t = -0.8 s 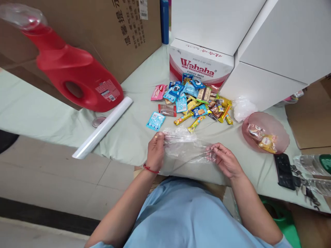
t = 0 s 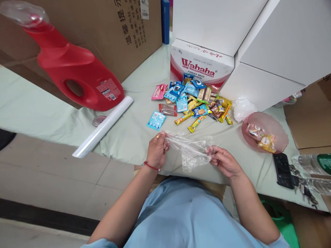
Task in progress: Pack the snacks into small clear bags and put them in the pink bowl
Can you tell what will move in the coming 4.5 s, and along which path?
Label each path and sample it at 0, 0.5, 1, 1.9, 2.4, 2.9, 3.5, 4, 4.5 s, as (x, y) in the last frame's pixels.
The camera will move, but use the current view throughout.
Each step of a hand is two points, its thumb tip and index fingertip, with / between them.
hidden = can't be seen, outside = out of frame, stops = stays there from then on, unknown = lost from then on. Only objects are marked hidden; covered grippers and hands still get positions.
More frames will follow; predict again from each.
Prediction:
clear plastic wrap: (190, 151) (192, 134) (205, 132) (194, 151) (194, 155) (202, 146) (192, 145) (187, 141) (195, 148)
left hand: (167, 130)/(168, 137) (172, 139)/(169, 141) (198, 138)/(195, 138) (175, 143)/(174, 145) (170, 146)/(173, 137) (196, 144)/(190, 147) (172, 133)/(168, 135) (181, 137)/(175, 140) (174, 136)/(168, 139)
right hand: (211, 156)/(207, 152) (205, 142)/(206, 141) (202, 150)/(200, 146) (205, 140)/(204, 141) (218, 139)/(216, 140) (211, 149)/(208, 129) (214, 147)/(216, 149) (211, 133)/(200, 133) (215, 140)/(215, 135)

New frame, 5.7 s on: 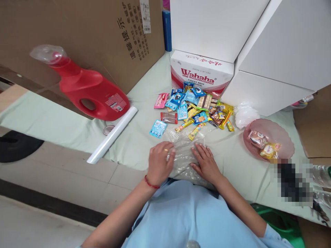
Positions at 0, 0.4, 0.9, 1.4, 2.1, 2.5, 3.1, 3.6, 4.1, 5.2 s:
clear plastic wrap: (184, 156) (191, 158) (188, 158) (189, 160) (190, 168) (190, 160) (190, 159) (181, 166) (181, 164) (180, 150)
pink snack packet: (161, 101) (161, 101) (158, 102) (194, 131) (192, 161) (203, 148) (218, 129) stops
light blue snack packet: (191, 97) (191, 97) (191, 97) (191, 97) (191, 97) (191, 97) (209, 88) (184, 153) stops
left hand: (174, 150)/(175, 147) (173, 157)/(175, 145) (174, 157)/(175, 145) (174, 157)/(175, 145) (173, 156)/(176, 145) (173, 156)/(175, 145) (174, 156)/(176, 145) (174, 158)/(176, 145) (166, 162)/(171, 148) (154, 150)/(152, 140)
right hand: (192, 163)/(190, 149) (216, 157)/(213, 149) (162, 104)/(155, 100) (187, 123)/(183, 123) (189, 155)/(180, 153) unknown

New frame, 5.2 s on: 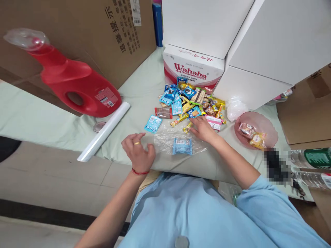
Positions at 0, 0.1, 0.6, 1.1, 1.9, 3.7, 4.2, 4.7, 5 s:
clear plastic wrap: (176, 143) (176, 143) (180, 141) (177, 144) (177, 145) (224, 127) (260, 129) stops
light blue snack packet: (182, 145) (182, 145) (182, 144) (178, 144) (178, 145) (224, 127) (260, 129) stops
left hand: (150, 144)/(148, 134) (157, 149)/(160, 142) (174, 141)/(175, 137) (162, 144)/(159, 125) (166, 146)/(164, 143) (165, 166)/(183, 165) unknown
right hand: (190, 129)/(189, 120) (184, 129)/(183, 119) (184, 133)/(181, 133) (182, 153)/(176, 153) (182, 152)/(177, 153) (231, 132)/(233, 128) (261, 131)/(268, 134) (233, 111)/(231, 108) (242, 108)/(243, 109)

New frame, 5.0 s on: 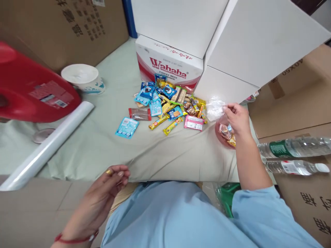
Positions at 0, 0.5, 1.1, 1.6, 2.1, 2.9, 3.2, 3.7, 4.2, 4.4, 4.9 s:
clear plastic wrap: (216, 106) (173, 154) (177, 151) (182, 161) (177, 157) (177, 156) (184, 151) (169, 147) (168, 153) (171, 151) (166, 152)
left hand: (130, 171)/(131, 168) (173, 152)/(168, 150) (168, 150)/(163, 151) (167, 156)/(169, 160) (163, 156)/(168, 160) (159, 161)/(161, 165) (185, 156)/(181, 154) (150, 143)/(148, 146) (150, 136)/(154, 145) (147, 135)/(150, 145) (145, 136)/(150, 146)
right hand: (221, 109)/(222, 110) (168, 153)/(170, 149) (191, 144)/(191, 144) (187, 154)/(183, 147) (181, 153)/(182, 153) (191, 148)/(191, 148) (187, 149)/(186, 143) (195, 150)/(195, 143) (191, 153)/(191, 150) (199, 147)/(198, 140) (185, 148)/(183, 160)

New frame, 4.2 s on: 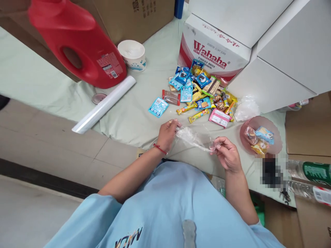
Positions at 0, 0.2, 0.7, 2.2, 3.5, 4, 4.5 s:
left hand: (179, 119)/(180, 128) (177, 117)/(177, 127) (176, 117)/(177, 127) (178, 139)/(172, 140) (181, 134)/(184, 123) stops
right hand: (216, 145)/(215, 142) (225, 141)/(224, 135) (208, 139)/(202, 149) (221, 140)/(222, 143) (207, 156)/(212, 141) (214, 146)/(213, 142) (201, 153)/(211, 142)

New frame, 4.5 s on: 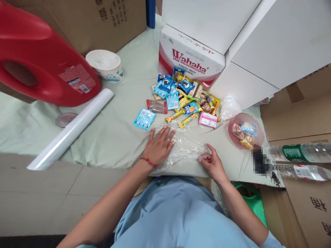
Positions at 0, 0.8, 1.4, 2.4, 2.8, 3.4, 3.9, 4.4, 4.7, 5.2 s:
clear plastic wrap: (184, 150) (182, 151) (187, 156) (172, 158) (172, 159) (172, 156) (173, 153) (176, 152) (169, 152) (169, 153)
green-edged wafer packet: (195, 90) (208, 118) (218, 140) (176, 143) (174, 144) (177, 144) (177, 144) (177, 145) (176, 144) (173, 144)
left hand: (174, 142)/(176, 131) (168, 144)/(171, 134) (171, 144)/(172, 135) (156, 145)/(159, 135) (156, 145)/(158, 135) (142, 161)/(149, 147) (154, 142)/(153, 145) (166, 142)/(165, 136) (139, 135)/(139, 133) (139, 155)/(155, 150)

